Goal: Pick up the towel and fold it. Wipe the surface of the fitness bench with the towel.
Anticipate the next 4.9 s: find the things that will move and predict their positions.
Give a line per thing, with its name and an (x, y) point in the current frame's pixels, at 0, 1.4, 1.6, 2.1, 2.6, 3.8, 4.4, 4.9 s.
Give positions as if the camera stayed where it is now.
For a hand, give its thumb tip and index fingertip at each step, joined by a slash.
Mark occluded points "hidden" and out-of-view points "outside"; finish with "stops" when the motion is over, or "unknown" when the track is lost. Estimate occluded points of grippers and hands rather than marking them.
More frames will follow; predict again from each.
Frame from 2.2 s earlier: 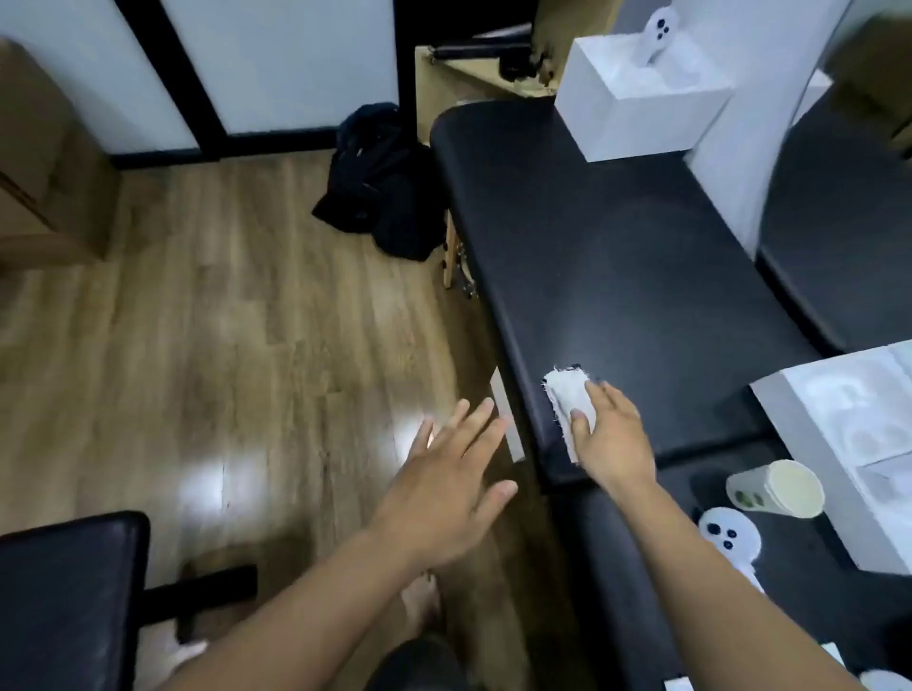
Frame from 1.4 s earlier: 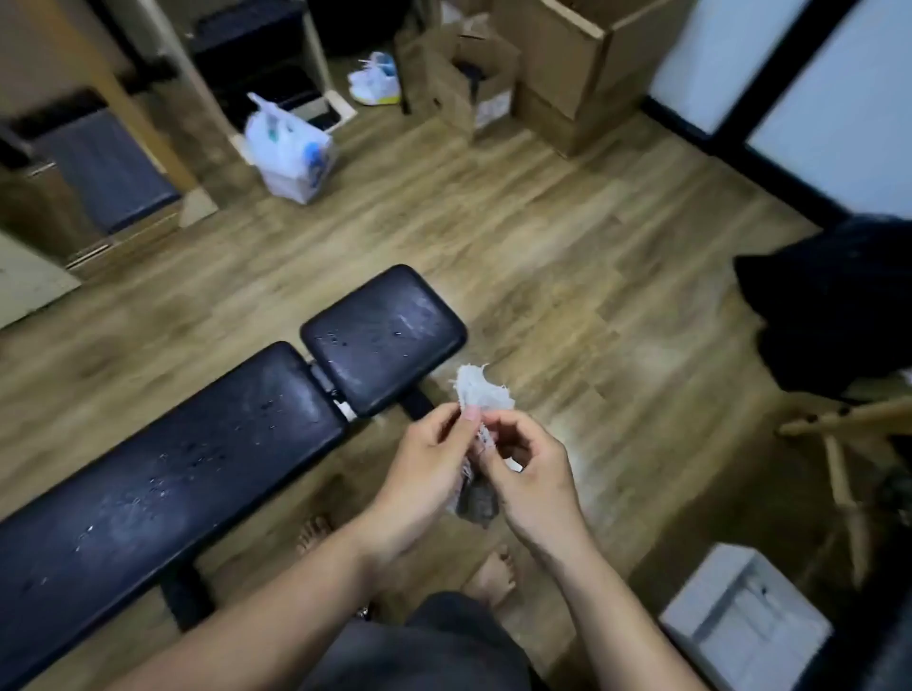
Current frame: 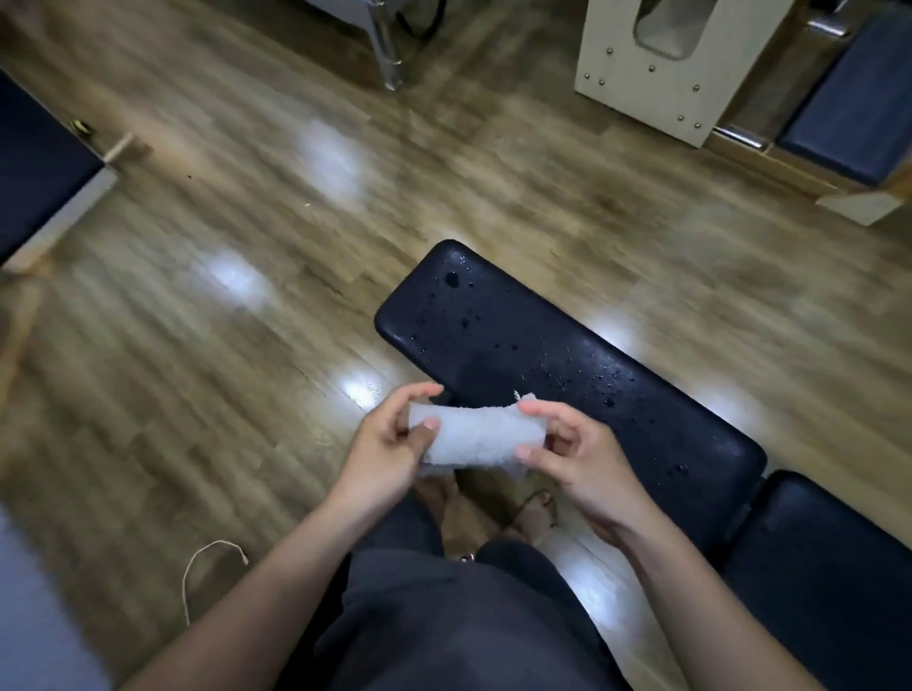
small white towel: (477, 435) (427, 441) (439, 429) (445, 463) (446, 486) (365, 409) (430, 334) (416, 306)
left hand: (437, 421)/(443, 389) (422, 436)/(421, 428) (435, 425)/(440, 419) (430, 470)/(436, 461) (435, 509)/(449, 495) (329, 324)/(348, 331) (390, 341)/(398, 313) (392, 333)/(399, 317)
right hand: (518, 457)/(517, 410) (445, 432)/(444, 429) (444, 429)/(447, 418) (461, 447)/(477, 437) (457, 471)/(446, 466) (373, 382)/(350, 382) (432, 325)/(427, 317) (418, 306)/(411, 296)

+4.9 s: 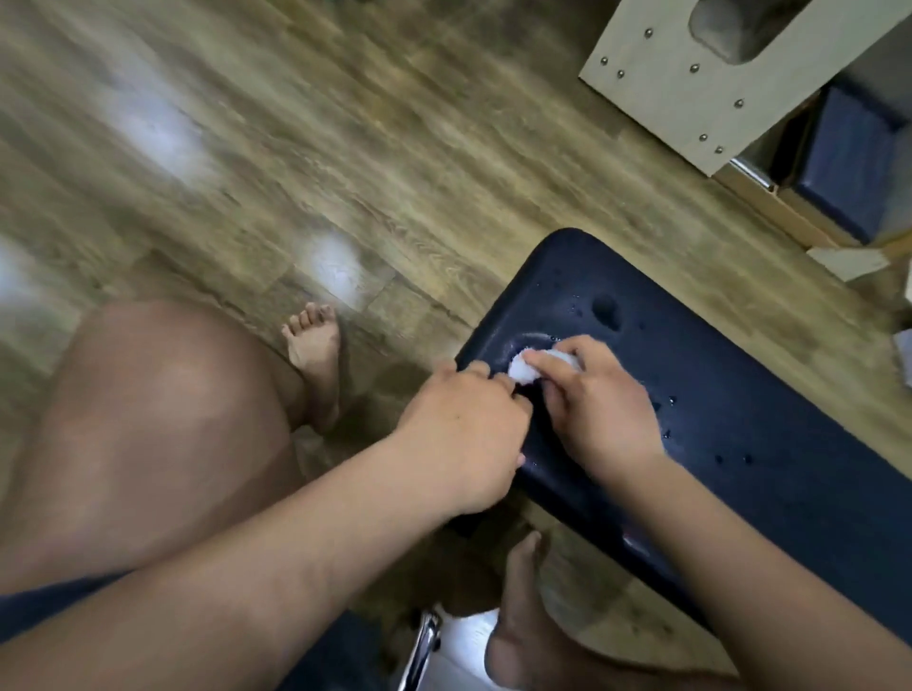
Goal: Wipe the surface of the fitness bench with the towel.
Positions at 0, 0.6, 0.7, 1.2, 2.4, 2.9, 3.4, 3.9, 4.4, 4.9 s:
small white towel: (544, 366) (520, 360) (526, 321) (474, 383) hidden (596, 274) (594, 298) (560, 417) (550, 438) (587, 343)
left hand: (526, 443)/(517, 394) (502, 482)/(521, 389) (500, 484)/(519, 388) (507, 477)/(509, 425) (517, 371)/(512, 335) (534, 342)/(517, 301) (520, 351)/(507, 312) (520, 356)/(508, 316) (521, 354)/(508, 315) (537, 344)/(520, 298)
right hand: (550, 367)/(531, 342) (522, 361)/(523, 346) (533, 323)/(533, 311) (474, 382)/(470, 364) (505, 407)/(507, 410) (596, 271)/(596, 273) (607, 292)/(608, 286) (569, 426)/(553, 411) (558, 447)/(547, 421) (588, 346)/(588, 339)

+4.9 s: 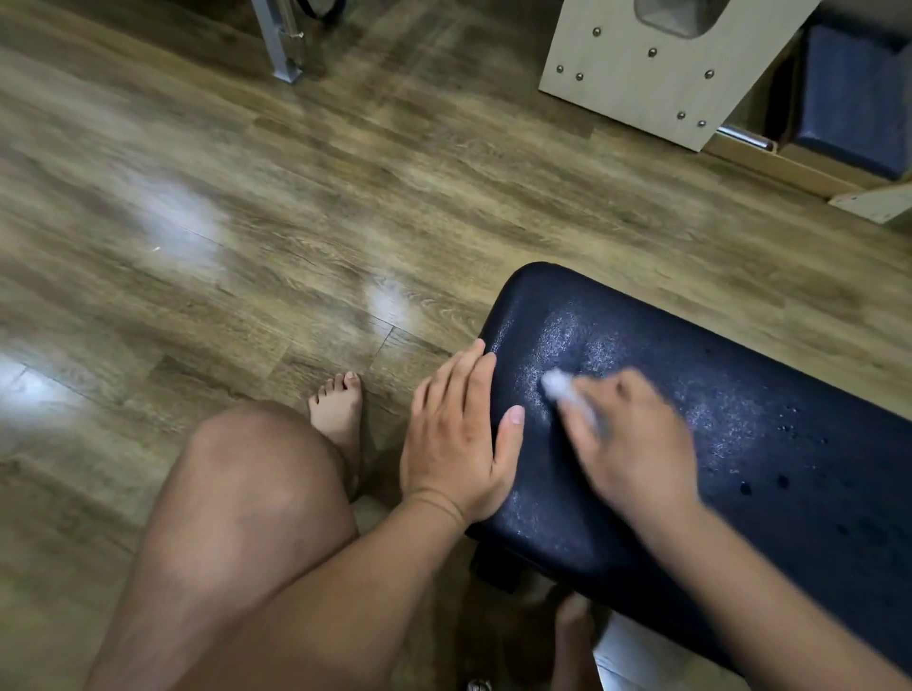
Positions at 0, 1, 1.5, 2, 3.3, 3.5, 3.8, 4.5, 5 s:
small white towel: (564, 392) (557, 281) (545, 468) (540, 525) (579, 537) (614, 402) (606, 421) (547, 429) (515, 286)
left hand: (510, 404)/(487, 355) (524, 429)/(511, 369) (522, 431)/(509, 377) (521, 427)/(511, 383) (520, 422)/(510, 389) (518, 421)/(508, 389) (523, 420)/(510, 390) (512, 415)/(494, 364) (503, 409)/(483, 364)
right hand: (565, 396)/(565, 386) (557, 278)/(555, 264) (540, 440)/(536, 428) (547, 541)/(532, 507) (582, 529)/(577, 506) (618, 385)/(630, 388) (611, 427)/(616, 420) (534, 463)/(538, 447) (519, 288)/(522, 284)

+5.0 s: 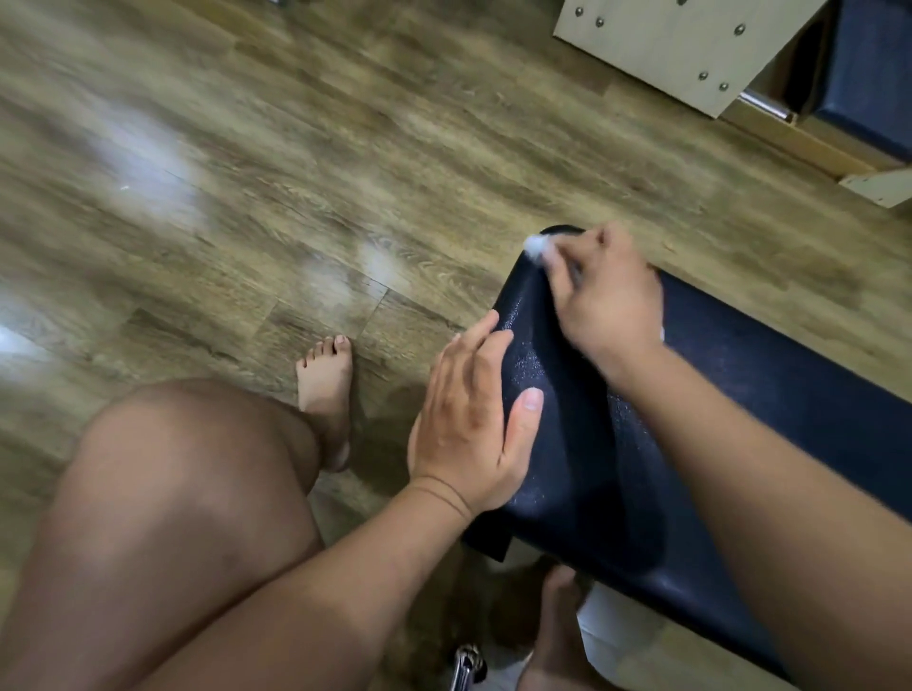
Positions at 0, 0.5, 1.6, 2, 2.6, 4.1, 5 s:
small white towel: (540, 249) (540, 281) (649, 530) (729, 318) (764, 332) (791, 431) (769, 571)
left hand: (525, 386)/(503, 334) (522, 360)/(507, 322) (615, 410)/(600, 359) stops
right hand: (546, 251)/(547, 248) (560, 274)/(554, 261) (643, 549)/(644, 532) (742, 322)/(737, 323) (765, 334)/(768, 322) (798, 474)/(786, 464) (782, 595)/(779, 576)

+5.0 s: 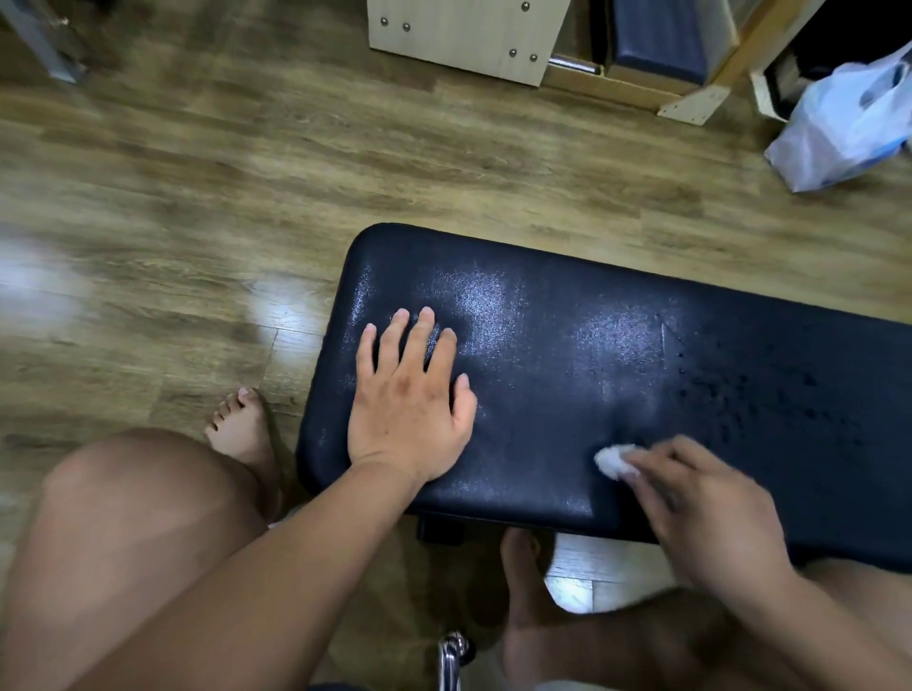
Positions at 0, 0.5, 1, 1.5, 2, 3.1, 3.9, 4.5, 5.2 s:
small white towel: (617, 462) (621, 361) (638, 488) (775, 515) outside (591, 486) (743, 514) (653, 495) (727, 509)
left hand: (457, 378)/(437, 337) (459, 376)/(439, 334) (522, 443)/(531, 376) (526, 519)/(559, 384) (528, 523)/(565, 386) (529, 523)/(566, 388) (527, 519)/(553, 394) (527, 515)/(551, 392) (449, 494)/(412, 406)
right hand: (629, 477)/(625, 463) (627, 390)/(625, 394) (650, 505)/(635, 482) (753, 538)/(736, 515) outside/(911, 526) (631, 480)/(614, 455) (802, 501)/(785, 481) (700, 484)/(683, 449) (747, 483)/(719, 455)

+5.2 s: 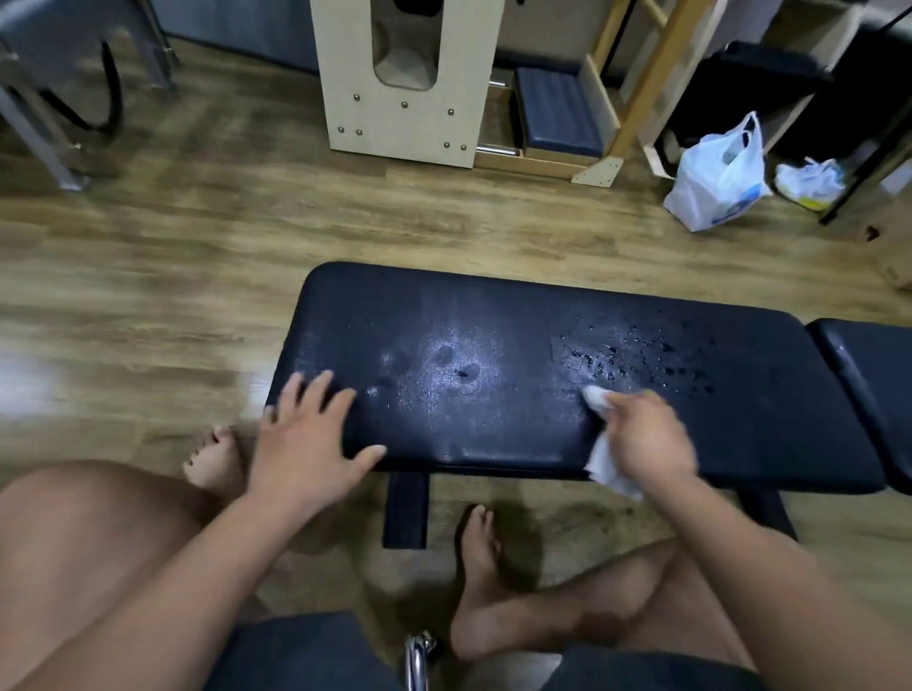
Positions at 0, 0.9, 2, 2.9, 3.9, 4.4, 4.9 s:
small white towel: (604, 442) (409, 432) (558, 354) (480, 274) (477, 291) (621, 428) (481, 430)
left hand: (383, 444)/(353, 384) (374, 415)/(346, 361) (416, 452)/(365, 348) (415, 445)/(349, 339) (391, 416)/(350, 357) (467, 448)/(453, 390) (444, 453)/(454, 406)
right hand: (611, 416)/(595, 403) (426, 417)/(437, 411) (569, 334)/(559, 313) (482, 283)/(479, 275) (476, 304)/(477, 298) (636, 450)/(621, 430) (487, 455)/(463, 437)

